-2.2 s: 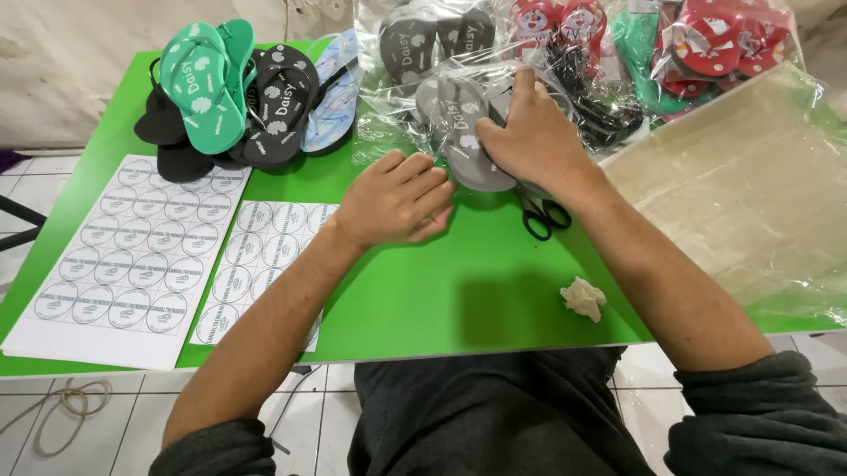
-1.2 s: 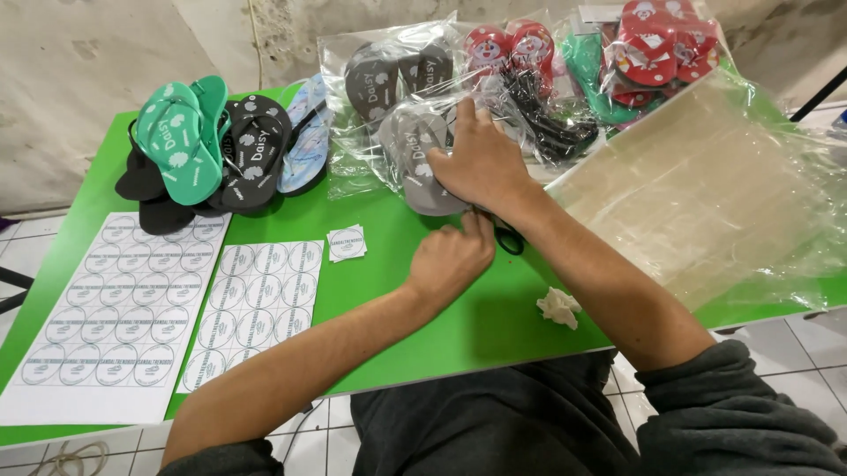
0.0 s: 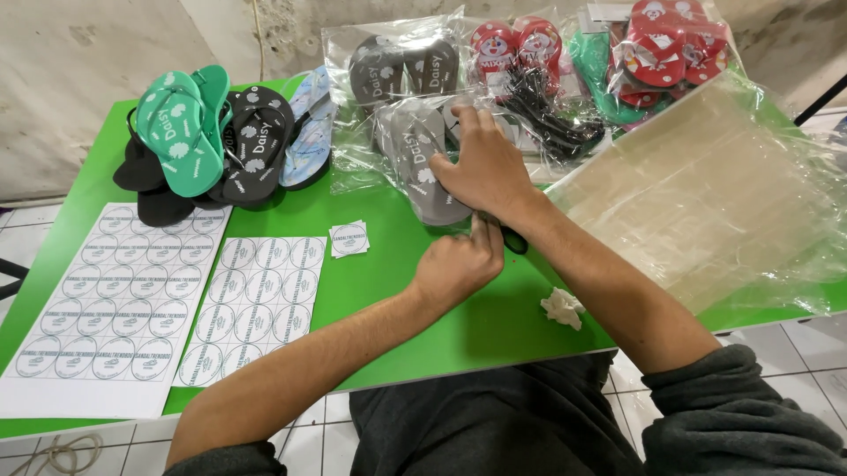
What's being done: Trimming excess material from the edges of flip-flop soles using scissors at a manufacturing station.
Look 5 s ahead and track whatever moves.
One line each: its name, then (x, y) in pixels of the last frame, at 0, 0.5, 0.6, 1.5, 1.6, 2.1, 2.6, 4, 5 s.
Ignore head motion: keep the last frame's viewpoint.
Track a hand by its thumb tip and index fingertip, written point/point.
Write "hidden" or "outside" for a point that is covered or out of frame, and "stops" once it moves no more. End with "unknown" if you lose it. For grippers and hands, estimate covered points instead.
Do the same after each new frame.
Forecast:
pair of grey Daisy flip-flops: (442, 161) (437, 181) (438, 184) (448, 195) (449, 195) (445, 183) (422, 167) (429, 159) (449, 147)
clear plastic bag: (437, 153) (436, 175) (436, 178) (444, 179) (444, 181) (446, 175) (435, 167) (436, 164) (447, 167)
left hand: (476, 237)/(485, 227) (477, 263)/(481, 248) (476, 273)/(483, 251) (463, 139)/(468, 137) (472, 145)/(475, 146) (490, 153)/(492, 161) (492, 158)/(499, 155) (509, 180)/(518, 161) (419, 226)/(394, 158)
right hand: (439, 162)/(455, 113) (429, 184)/(440, 136) (429, 188)/(440, 140) (430, 196)/(445, 165) (434, 196)/(442, 165) (425, 189)/(447, 175) (436, 190)/(456, 167) (414, 165)/(432, 119) (432, 148)/(450, 109)

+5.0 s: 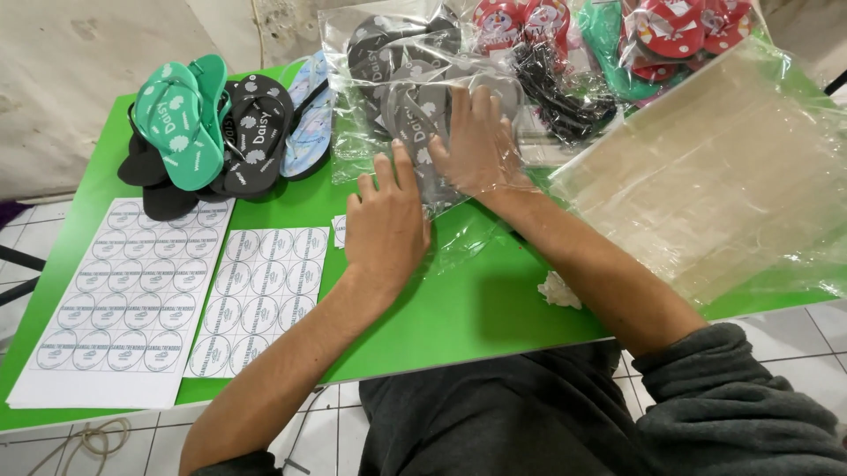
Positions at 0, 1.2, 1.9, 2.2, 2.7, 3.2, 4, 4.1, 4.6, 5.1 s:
pair of grey Daisy flip-flops: (450, 132) (444, 144) (448, 148) (446, 150) (449, 143) (445, 146) (449, 139) stops
clear plastic bag: (447, 153) (440, 165) (445, 171) (445, 172) (446, 166) (447, 172) (452, 169) stops
left hand: (420, 215)/(393, 146) (390, 245)/(389, 177) (420, 235)/(424, 190) (456, 256)/(460, 258) (447, 236)/(450, 226) (470, 219)/(453, 188) (451, 202)/(450, 193) (451, 194)/(451, 192) (448, 176)/(450, 176) (446, 173)/(450, 172)
right hand: (434, 134)/(451, 92) (442, 185)/(460, 121) (485, 237)/(472, 204) (479, 227)/(458, 189) (502, 191)/(476, 159) (477, 181)/(492, 163) (478, 171)/(489, 162) (478, 172)/(487, 163) (470, 171)/(471, 171) (470, 173)/(463, 172)

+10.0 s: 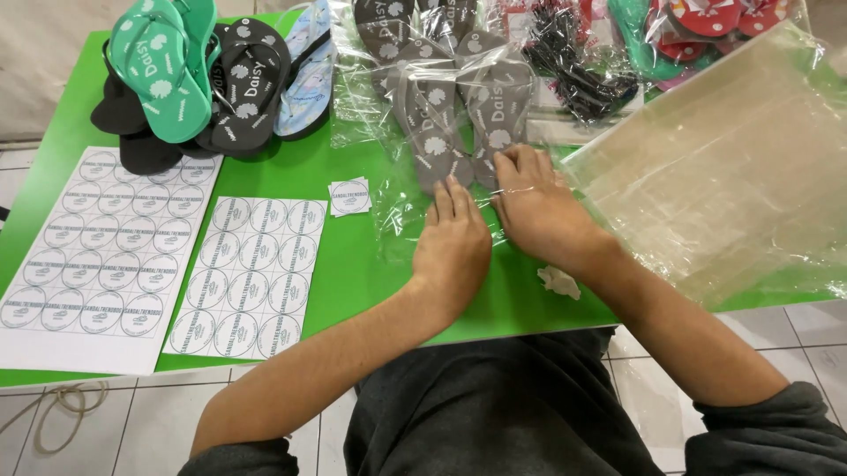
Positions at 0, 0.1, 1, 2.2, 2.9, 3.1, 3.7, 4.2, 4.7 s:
left hand: (468, 231)/(460, 195) (474, 245)/(467, 210) (537, 144)/(535, 151) (573, 190)/(574, 202) (459, 200)/(472, 183) (430, 216)/(440, 189) (446, 217)/(448, 210) (448, 210)/(442, 206) (443, 186)/(431, 190)
right hand: (494, 198)/(496, 161) (497, 213)/(500, 171) (473, 186)/(476, 131) (435, 126)/(456, 77) (434, 179)/(442, 122) (438, 173)/(424, 120) (418, 153)/(427, 105) (454, 206)/(447, 160) (544, 310)/(539, 299)

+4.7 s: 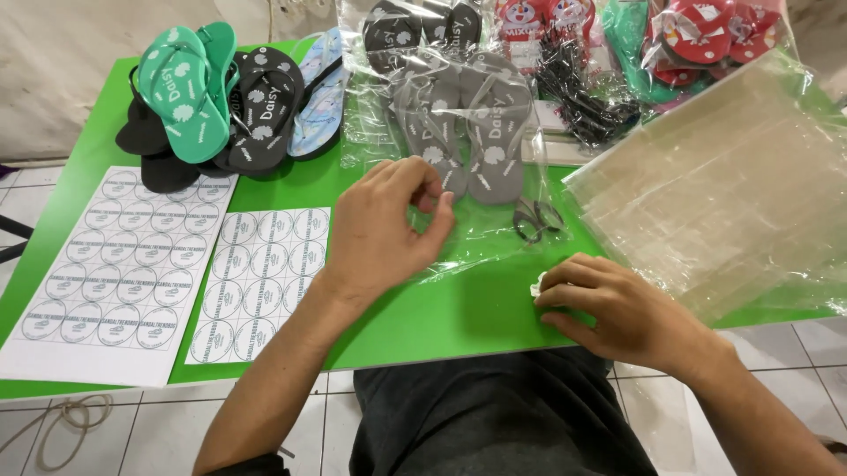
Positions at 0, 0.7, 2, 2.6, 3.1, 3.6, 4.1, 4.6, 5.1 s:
small square paper label: (357, 213) (357, 213) (335, 162) (443, 267) (471, 298) (476, 284) (468, 262) (455, 210) (434, 185)
left hand: (444, 201)/(433, 204) (350, 215)/(339, 194) (325, 158)/(324, 159) (444, 253)/(419, 262) (466, 283)/(438, 264) (428, 238)/(425, 232) (435, 218)/(427, 224) (432, 208)/(428, 215) (430, 207)/(428, 213)
right hand: (543, 320)/(538, 310) (568, 276)/(556, 278) (568, 269)/(554, 271) (499, 294)/(508, 271) (487, 297)/(494, 301) (499, 279)/(480, 278) (484, 264)/(469, 258) (470, 219)/(451, 196) (446, 183)/(435, 159)

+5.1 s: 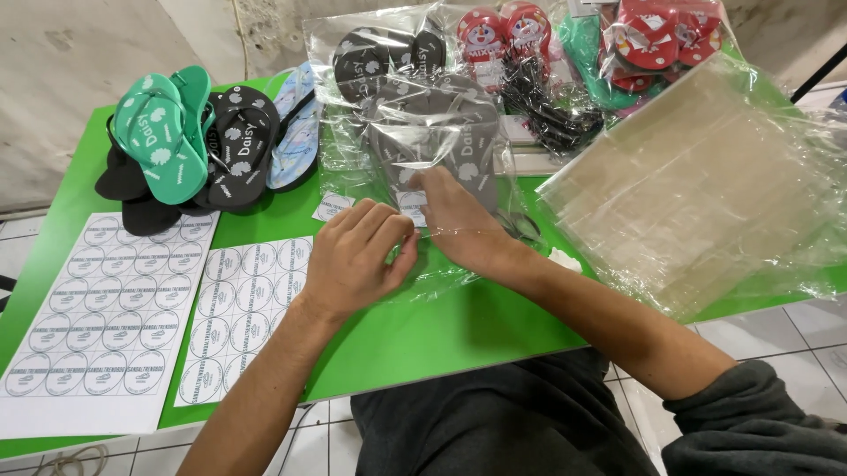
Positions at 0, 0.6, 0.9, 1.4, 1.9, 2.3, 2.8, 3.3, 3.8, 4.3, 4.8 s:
clear plastic bag: (433, 177) (436, 177) (434, 178) (436, 176) (436, 181) (439, 180) (436, 184) (436, 185) (436, 190) (442, 193) (441, 197)
left hand: (409, 230)/(407, 237) (410, 234)/(408, 241) (411, 233)/(407, 242) (414, 239)/(408, 244) (428, 268)/(420, 250) (429, 279)/(414, 277) (500, 275)/(488, 264) (504, 273)/(497, 273) (494, 283)/(504, 285) (432, 307)/(423, 301) (338, 323)/(361, 294)
right hand: (425, 204)/(412, 182) (437, 232)/(417, 226) (437, 240)/(411, 208) (433, 258)/(413, 228) (560, 290)/(543, 285) (548, 263)/(521, 250) (570, 253)/(530, 227) (559, 258)/(533, 226) (545, 262)/(537, 247) (547, 280)/(544, 284) (557, 285)/(560, 281)

